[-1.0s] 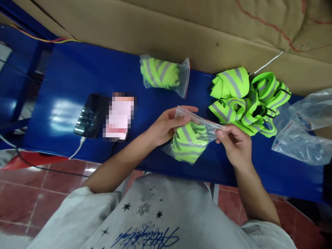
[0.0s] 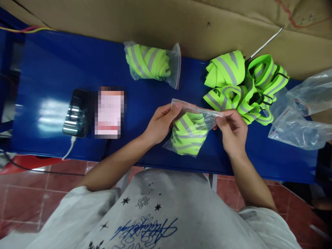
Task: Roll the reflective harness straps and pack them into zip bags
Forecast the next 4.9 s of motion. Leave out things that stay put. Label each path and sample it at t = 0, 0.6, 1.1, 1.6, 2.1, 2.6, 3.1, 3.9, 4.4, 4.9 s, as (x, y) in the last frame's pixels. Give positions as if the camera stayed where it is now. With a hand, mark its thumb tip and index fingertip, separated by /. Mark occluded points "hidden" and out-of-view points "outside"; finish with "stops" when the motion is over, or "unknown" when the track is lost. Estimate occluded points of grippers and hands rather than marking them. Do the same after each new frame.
zip bag with rolled reflective harness: (189, 131) (191, 132) (194, 136) (194, 139) (194, 142) (194, 148) (192, 150) (194, 134) (191, 136) (191, 127)
left hand: (182, 102)/(191, 108) (184, 103)/(193, 111) (188, 107)/(197, 115) (192, 113)/(202, 121) (197, 118)/(205, 123) (199, 126)/(209, 117) (198, 124)/(195, 125) (197, 120)/(190, 121) (194, 110)/(191, 109) unknown
right hand: (216, 117)/(218, 119) (220, 117)/(223, 121) (217, 120)/(219, 123) (211, 123)/(214, 127) (209, 127)/(210, 128) (207, 129)/(209, 131) (203, 128)/(204, 128) (195, 120)/(195, 122) (204, 110)/(205, 114) (203, 109)/(206, 104)

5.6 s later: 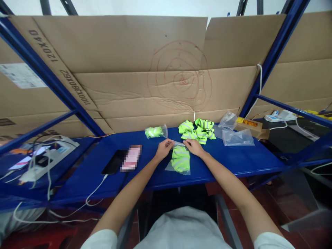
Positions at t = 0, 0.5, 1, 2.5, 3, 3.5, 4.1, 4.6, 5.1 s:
left hand: (175, 142)/(174, 140) (175, 142)/(173, 139) (171, 142)/(173, 144) (173, 148)/(175, 151) (168, 145)/(171, 150) (168, 145)/(171, 151) (171, 143)/(172, 149) (173, 142)/(173, 147) (175, 140)/(176, 144)
right hand: (182, 144)/(184, 143) (182, 144)/(185, 144) (184, 143)/(185, 147) (183, 144)/(184, 148) (188, 146)/(187, 142) (188, 145)/(188, 142) (188, 143)/(189, 143) stops

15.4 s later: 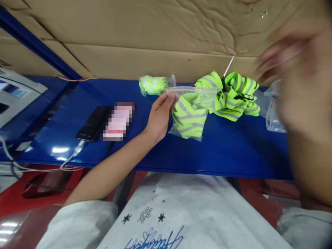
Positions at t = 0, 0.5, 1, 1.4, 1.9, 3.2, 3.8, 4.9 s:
zip bag with rolled reflective harness: (190, 114) (164, 86) (171, 81) (174, 85) stops
loose neon reflective harness: (228, 106) (217, 108) (219, 117) (224, 129) (191, 137) (173, 134) (195, 153) (198, 140)
loose neon reflective harness with black buckles: (244, 90) (244, 90) (244, 90) (244, 90) (231, 109) (230, 108) (235, 114) (235, 114)
left hand: (175, 91)/(175, 99) (167, 86)/(152, 70) (175, 70)/(167, 59) (202, 109)/(202, 98) (193, 139)/(198, 117) (192, 113)/(189, 98) (209, 139)/(216, 121) (193, 126)/(192, 111)

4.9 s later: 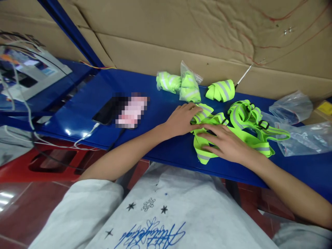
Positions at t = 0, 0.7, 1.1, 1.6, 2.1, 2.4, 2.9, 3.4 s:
loose neon reflective harness: (213, 135) (219, 136) (221, 137) (225, 134) (229, 137) (236, 153) (237, 157) (238, 156)
left hand: (202, 125)/(202, 112) (195, 119)/(205, 117) (199, 121)/(201, 108) (192, 101)/(193, 97) (196, 123)/(191, 116) (198, 141)/(205, 136) (202, 142)/(201, 135) (201, 138)/(200, 131)
right hand: (203, 146)/(199, 136) (205, 154)/(195, 149) (244, 155)/(230, 140) (210, 150)/(203, 148) (213, 147)/(204, 147) (211, 139)/(205, 126) (209, 143)/(202, 129) (209, 140)/(204, 126)

